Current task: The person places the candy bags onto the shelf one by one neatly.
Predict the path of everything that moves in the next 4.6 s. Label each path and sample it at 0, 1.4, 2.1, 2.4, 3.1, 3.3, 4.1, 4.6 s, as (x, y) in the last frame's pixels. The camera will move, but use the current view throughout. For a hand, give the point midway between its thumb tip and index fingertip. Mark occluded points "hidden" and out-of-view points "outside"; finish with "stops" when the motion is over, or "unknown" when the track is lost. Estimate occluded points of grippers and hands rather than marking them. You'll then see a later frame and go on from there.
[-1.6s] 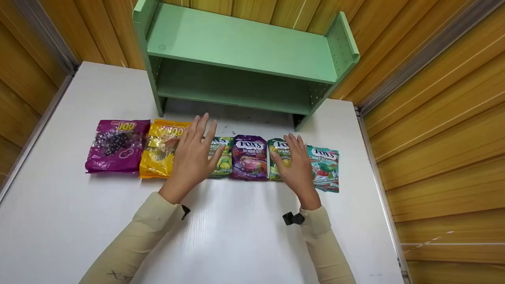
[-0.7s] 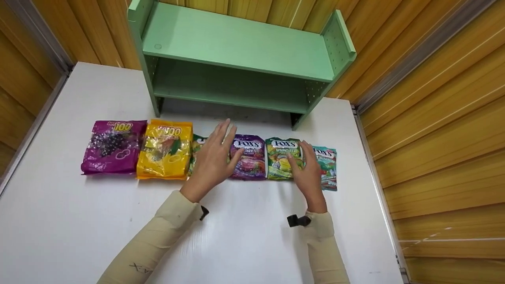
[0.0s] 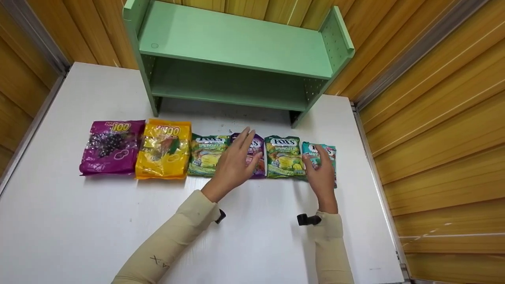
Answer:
left hand: (262, 145) (308, 170) (314, 164) (316, 162) (318, 167) (317, 167) (321, 171) (321, 169)
right hand: (314, 152) (328, 162) (327, 162) (327, 163) (327, 165) (328, 166) (333, 165) (337, 167)

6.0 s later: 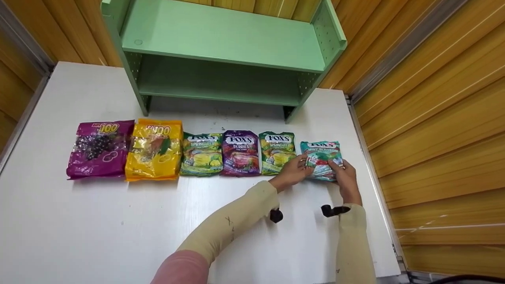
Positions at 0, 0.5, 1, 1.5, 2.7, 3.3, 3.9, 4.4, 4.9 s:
teal Fox's Mint Blossom candy bag: (321, 160) (323, 151) (319, 141) (314, 133) (299, 108) (293, 94) (293, 83) (296, 75) (296, 70)
left hand: (315, 164) (309, 157) (305, 151) (301, 143) (282, 120) (277, 107) (278, 95) (280, 87) (283, 82)
right hand: (335, 161) (336, 153) (333, 144) (329, 138) (319, 131) (315, 126) (313, 113) (313, 103) (316, 93)

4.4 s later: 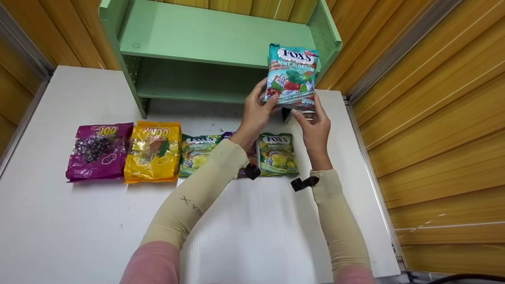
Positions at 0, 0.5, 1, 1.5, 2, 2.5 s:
teal Fox's Mint Blossom candy bag: (292, 77) (292, 71) (290, 67) (290, 60) (289, 56) (288, 50)
left hand: (277, 88) (280, 83) (273, 81) (273, 82) (276, 78) (277, 74)
right hand: (309, 103) (312, 93) (312, 88) (311, 79) (310, 73) (310, 66)

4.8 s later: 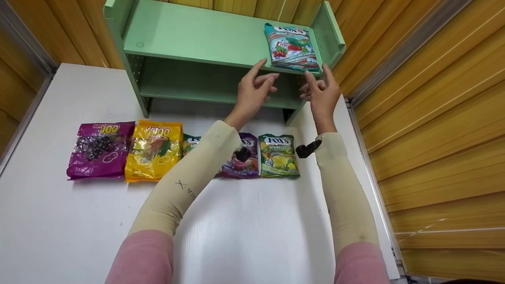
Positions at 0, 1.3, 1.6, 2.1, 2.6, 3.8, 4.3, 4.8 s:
left hand: (274, 70) (278, 123) (277, 133) (273, 144) (272, 156) (269, 172) (269, 172) (272, 168)
right hand: (319, 70) (306, 119) (302, 129) (296, 142) (293, 153) unknown

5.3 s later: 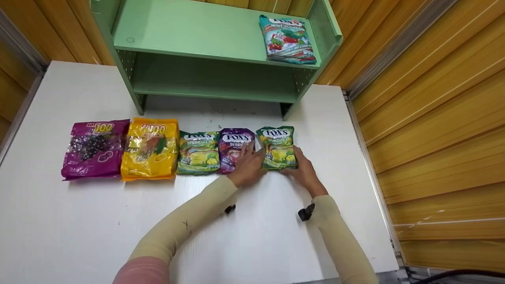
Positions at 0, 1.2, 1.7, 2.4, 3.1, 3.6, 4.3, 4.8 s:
green Fox's Spring Tea candy bag: (278, 148) (279, 139) (276, 136) (272, 130) (266, 123) (259, 114) (246, 96) (239, 81)
left hand: (271, 161) (269, 153) (267, 151) (262, 145) (255, 142) (248, 134) (233, 120) (228, 105)
right hand: (292, 159) (293, 152) (290, 150) (285, 146) (278, 139) (273, 131) (262, 115) (258, 100)

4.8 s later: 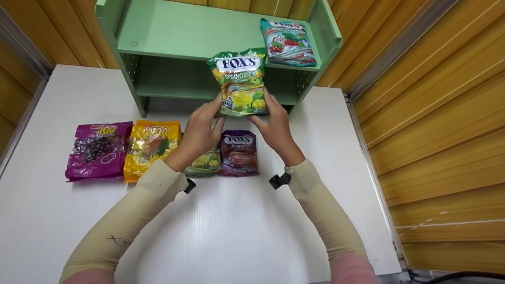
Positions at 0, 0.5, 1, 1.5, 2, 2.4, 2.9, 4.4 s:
green Fox's Spring Tea candy bag: (240, 83) (239, 70) (240, 63) (239, 58) (238, 53) (236, 46) (235, 41) (234, 34)
left hand: (229, 107) (228, 91) (231, 82) (229, 70) (236, 60) (233, 60) (231, 55) (231, 47)
right hand: (259, 102) (257, 87) (258, 79) (258, 68) (255, 61) (252, 58) (250, 53) (248, 48)

